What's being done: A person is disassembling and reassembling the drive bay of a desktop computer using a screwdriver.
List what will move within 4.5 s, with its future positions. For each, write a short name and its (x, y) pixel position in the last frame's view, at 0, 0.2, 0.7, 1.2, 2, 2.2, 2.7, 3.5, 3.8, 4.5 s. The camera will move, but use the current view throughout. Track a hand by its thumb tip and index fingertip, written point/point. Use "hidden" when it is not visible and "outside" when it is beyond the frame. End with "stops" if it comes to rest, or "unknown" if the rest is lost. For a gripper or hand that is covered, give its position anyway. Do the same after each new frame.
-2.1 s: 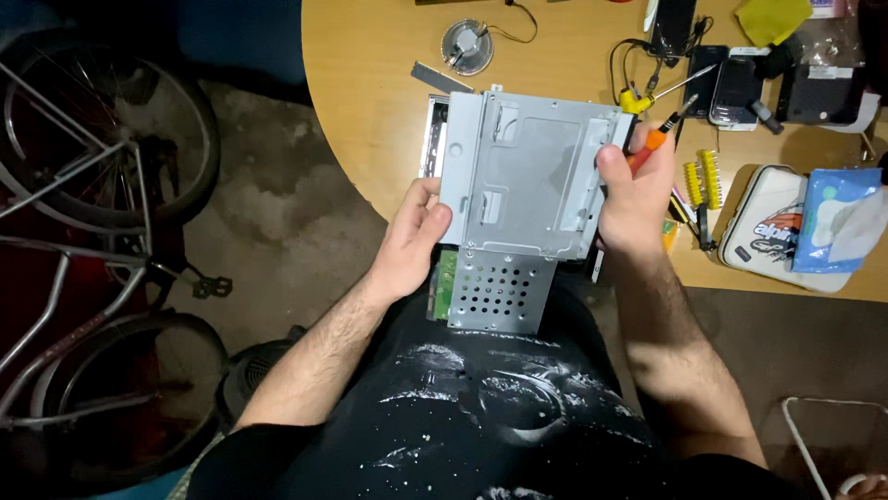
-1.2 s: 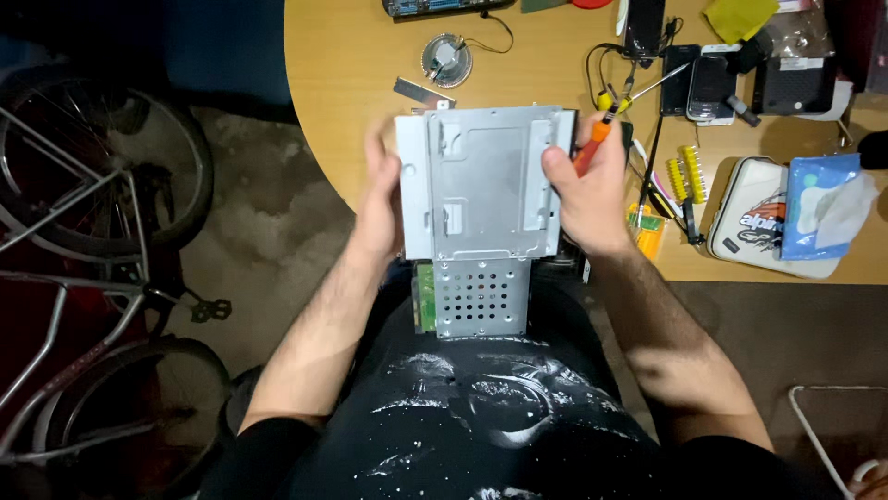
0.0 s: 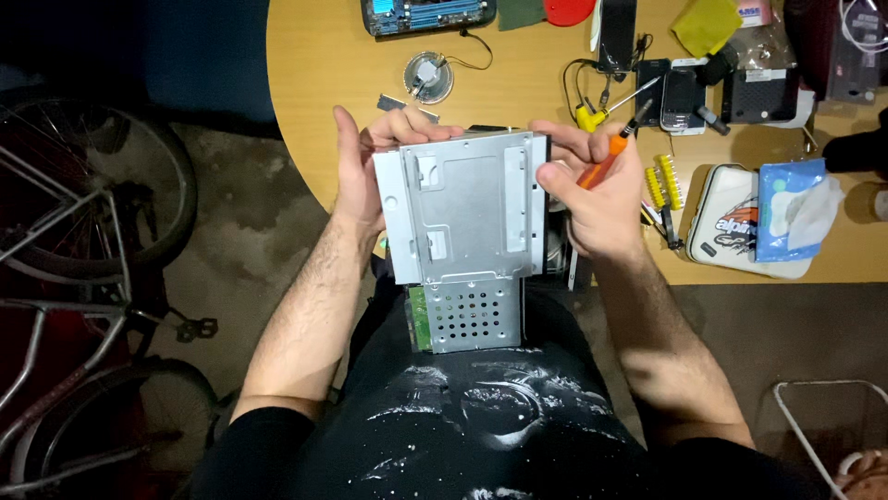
silver metal drive cage: (465, 232) (466, 232) (467, 232) (493, 205) (455, 203) (419, 201) (477, 284) (423, 219) (400, 221) (445, 208)
orange-handled screwdriver: (613, 149) (613, 150) (597, 162) (604, 173) (571, 174) (563, 200) (534, 209) (531, 225) (541, 229) (634, 281)
clear plastic screw cup: hidden hidden hidden hidden (557, 170) (557, 170) (557, 170) (557, 170) (550, 177) (644, 229)
left hand: (335, 110)/(420, 148) (339, 115)/(425, 149) (335, 123)/(428, 143) (416, 207)/(425, 163) (430, 216)/(405, 192) (409, 225)/(394, 206) (434, 281)/(438, 288) (425, 267)/(404, 236) (407, 263)/(381, 236) (456, 243)/(422, 222)
right hand: (537, 167)/(595, 155) (537, 167)/(595, 155) (542, 172)/(584, 172) (537, 179)/(583, 178) (534, 172)/(566, 179) (561, 178)/(547, 183) (584, 184)/(498, 228) (505, 227)/(520, 239) (533, 230)/(537, 210) (620, 264)/(624, 263)

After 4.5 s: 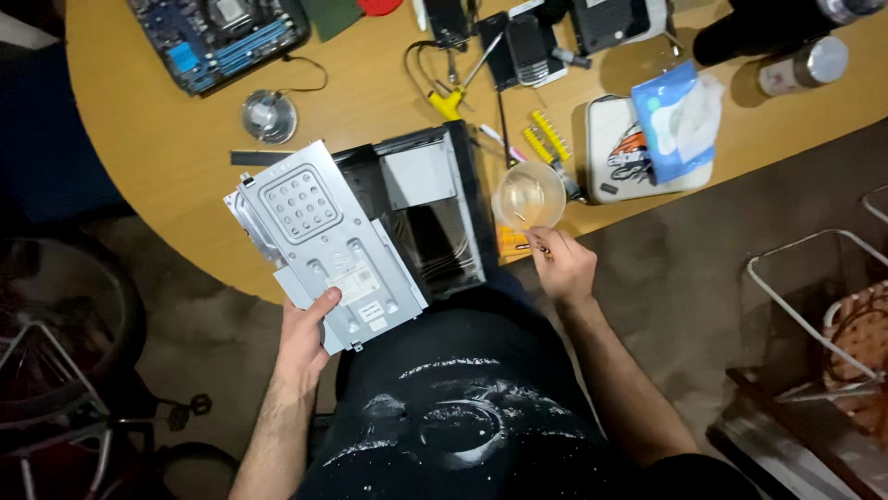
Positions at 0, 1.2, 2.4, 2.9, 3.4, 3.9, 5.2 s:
silver metal drive cage: (326, 247) (401, 241) (386, 241) (394, 225) (410, 223) (419, 223) (426, 216)
orange-handled screwdriver: (542, 247) (515, 229) (451, 258) (466, 252) (466, 259) (472, 255) (510, 255)
clear plastic screw cup: (529, 197) (550, 140) stops
left hand: (345, 281)/(314, 266) (407, 275)/(378, 265) (381, 271)/(364, 249) (398, 258)/(343, 242) (414, 258)/(357, 239) (428, 259)/(391, 239) (449, 245)/(394, 224)
right hand: (524, 234)/(527, 233) (493, 234)/(494, 213) (430, 265)/(431, 247) (454, 253)/(449, 245) (458, 258)/(450, 250) (461, 254)/(453, 246) (500, 260)/(502, 260)

